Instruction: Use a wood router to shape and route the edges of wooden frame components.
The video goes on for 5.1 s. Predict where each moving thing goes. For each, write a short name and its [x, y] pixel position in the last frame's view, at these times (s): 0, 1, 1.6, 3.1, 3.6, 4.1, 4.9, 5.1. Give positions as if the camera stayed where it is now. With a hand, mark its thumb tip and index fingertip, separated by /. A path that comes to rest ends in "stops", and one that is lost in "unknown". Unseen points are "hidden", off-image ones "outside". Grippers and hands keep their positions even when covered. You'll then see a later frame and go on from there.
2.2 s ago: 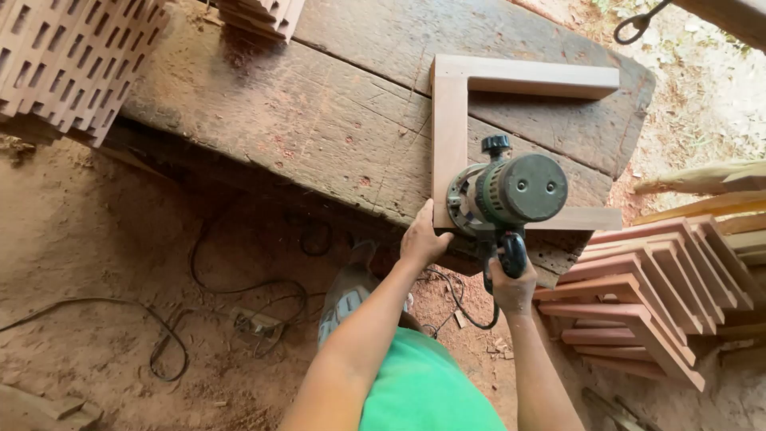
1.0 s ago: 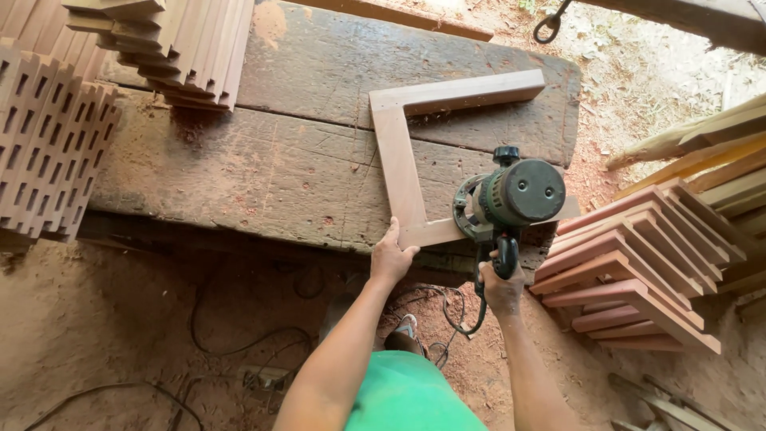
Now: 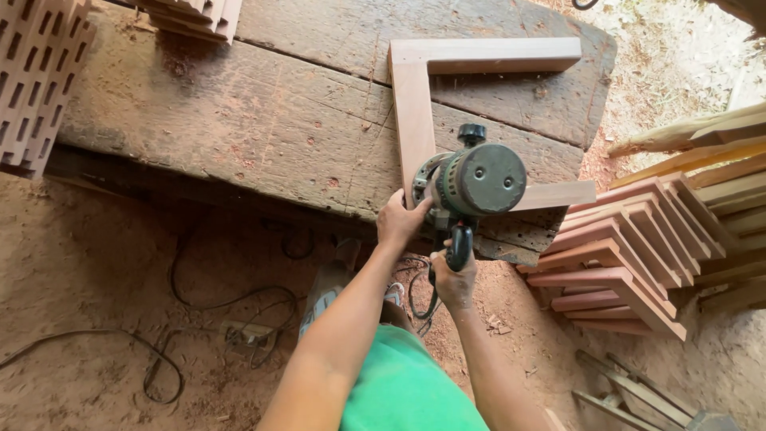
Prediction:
green electric wood router: [469, 188] [480, 192] [523, 203] [607, 199] [567, 199] [517, 195] [553, 194] [566, 194]
U-shaped wooden frame: [414, 125] [416, 135] [400, 131] [418, 120] [417, 117] [420, 113] stops
left hand: [432, 200]/[404, 190] [412, 190]/[404, 168] [434, 187]/[437, 177] [440, 184]/[446, 176] [439, 181]/[443, 174] [439, 177]/[441, 162] [435, 176]/[438, 161] [432, 175]/[437, 160]
right hand: [432, 255]/[442, 245] [454, 251]/[461, 251] [485, 252]/[491, 256] [549, 238]/[556, 235] [504, 232]/[513, 232] [463, 238]/[478, 233] [502, 232]/[508, 229] [513, 230]/[523, 226]

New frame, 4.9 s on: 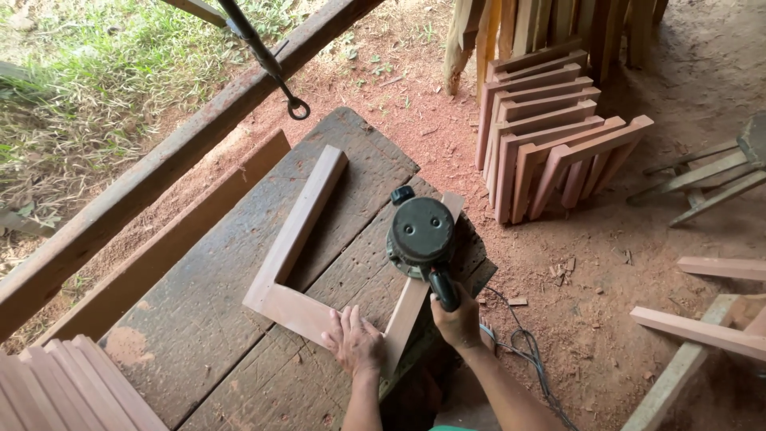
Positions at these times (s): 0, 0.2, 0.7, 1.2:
green electric wood router: [421, 236] [426, 225] [436, 199] [444, 174]
right hand: [436, 297]/[436, 290] [439, 285]/[440, 274] [450, 259]/[450, 247] [455, 236]/[459, 229]

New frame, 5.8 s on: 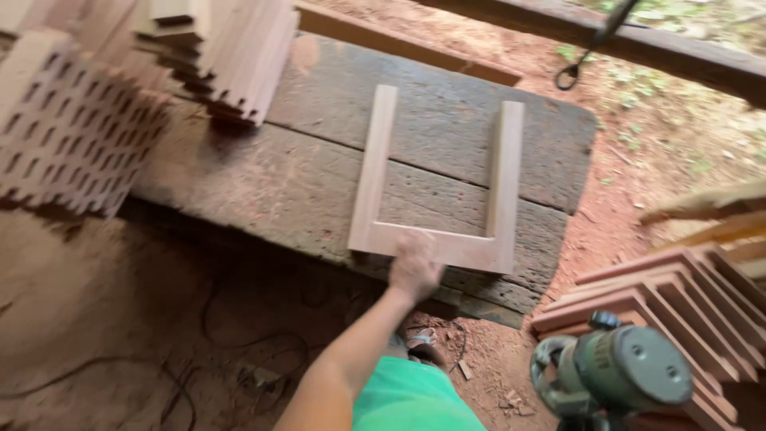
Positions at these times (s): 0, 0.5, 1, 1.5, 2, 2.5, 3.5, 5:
green electric wood router: hidden [579, 277] [572, 266] [565, 252] [565, 254] [567, 264] [558, 239] [552, 163]
U-shaped wooden frame: [431, 248] [450, 256] [429, 246] [427, 256] [431, 249] [432, 248] [430, 255] [426, 262]
left hand: [448, 258]/[430, 238] [464, 296]/[460, 276] [519, 265]/[518, 255] [515, 257]/[515, 247] [519, 257]/[517, 247] [518, 264]/[514, 253] [493, 239]/[486, 235] [491, 250]/[481, 254]

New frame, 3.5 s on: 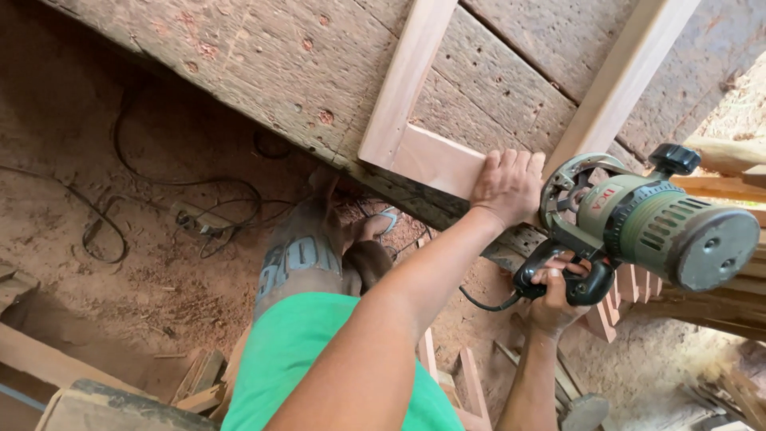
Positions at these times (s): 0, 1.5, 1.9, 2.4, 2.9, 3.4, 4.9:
green electric wood router: [640, 223] [701, 95] [737, 34] outside outside outside [666, 129]
U-shaped wooden frame: [450, 168] [442, 177] [440, 174] [439, 162] [440, 157] [438, 155] [441, 160]
left hand: [543, 174]/[535, 164] [533, 185]/[515, 182] [535, 182]/[516, 180] [536, 174]/[517, 171] [544, 165]/[516, 169] [541, 162]/[515, 165] [519, 145]/[512, 142]
right hand: [557, 264]/[576, 263] [612, 172]/[629, 163] [634, 131]/[657, 116] [669, 75]/[705, 55] [688, 47]/[728, 20] [696, 29]/[728, 3] [567, 199]/[579, 195]

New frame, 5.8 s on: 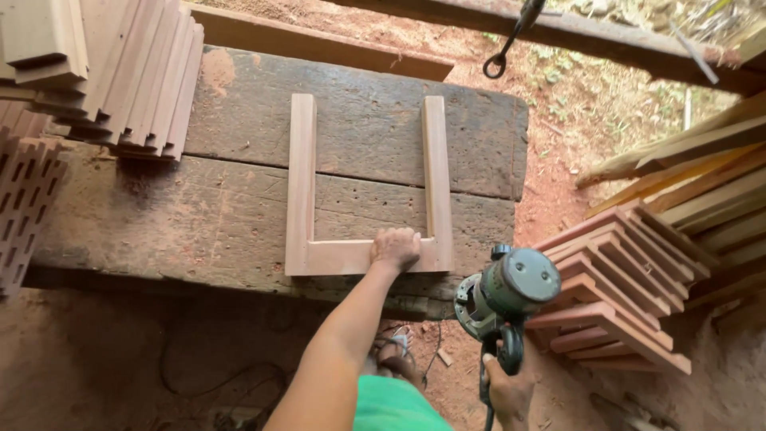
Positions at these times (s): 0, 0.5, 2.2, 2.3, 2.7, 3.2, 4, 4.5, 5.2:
green electric wood router: [506, 292] [517, 289] hidden [507, 304] [507, 288] [503, 288] [486, 280] [462, 269] [454, 262]
U-shaped wooden frame: [367, 256] [306, 261] [325, 111] [342, 126] [354, 133] [357, 131] [357, 131] [357, 131] [364, 136]
left hand: [416, 238]/[408, 247] [373, 250]/[361, 246] [316, 257]/[279, 227] [299, 269]/[269, 231] [295, 268]/[268, 234] [481, 229]/[481, 227] [496, 228]/[492, 222] [443, 216]/[444, 207] [430, 264]/[417, 239]
right hand: [491, 364]/[502, 346] [507, 350]/[514, 331] unknown

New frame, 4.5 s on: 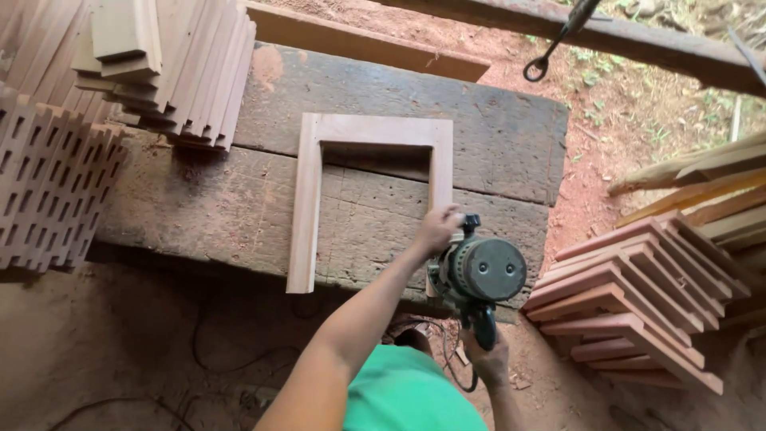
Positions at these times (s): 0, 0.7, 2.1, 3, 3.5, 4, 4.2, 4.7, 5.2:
green electric wood router: [476, 269] [468, 262] [474, 295] [478, 253] [475, 233] [470, 207] [459, 194] [460, 163] [448, 136]
U-shaped wooden frame: [377, 129] [382, 133] [376, 129] [374, 134] [367, 141] [359, 142] [357, 143] [349, 141] [342, 141]
left hand: [460, 216]/[460, 207] [445, 264]/[432, 238] [443, 292]/[436, 257] [325, 219]/[284, 209] [330, 230]/[286, 216] [329, 232]/[285, 218] stops
right hand: [465, 335]/[470, 333] [453, 326]/[460, 321] [456, 361]/[462, 351] [461, 318]/[465, 311] [459, 295]/[464, 287] [456, 268]/[460, 261] [446, 255]/[449, 248] [454, 225]/[458, 215] [447, 195]/[450, 186]

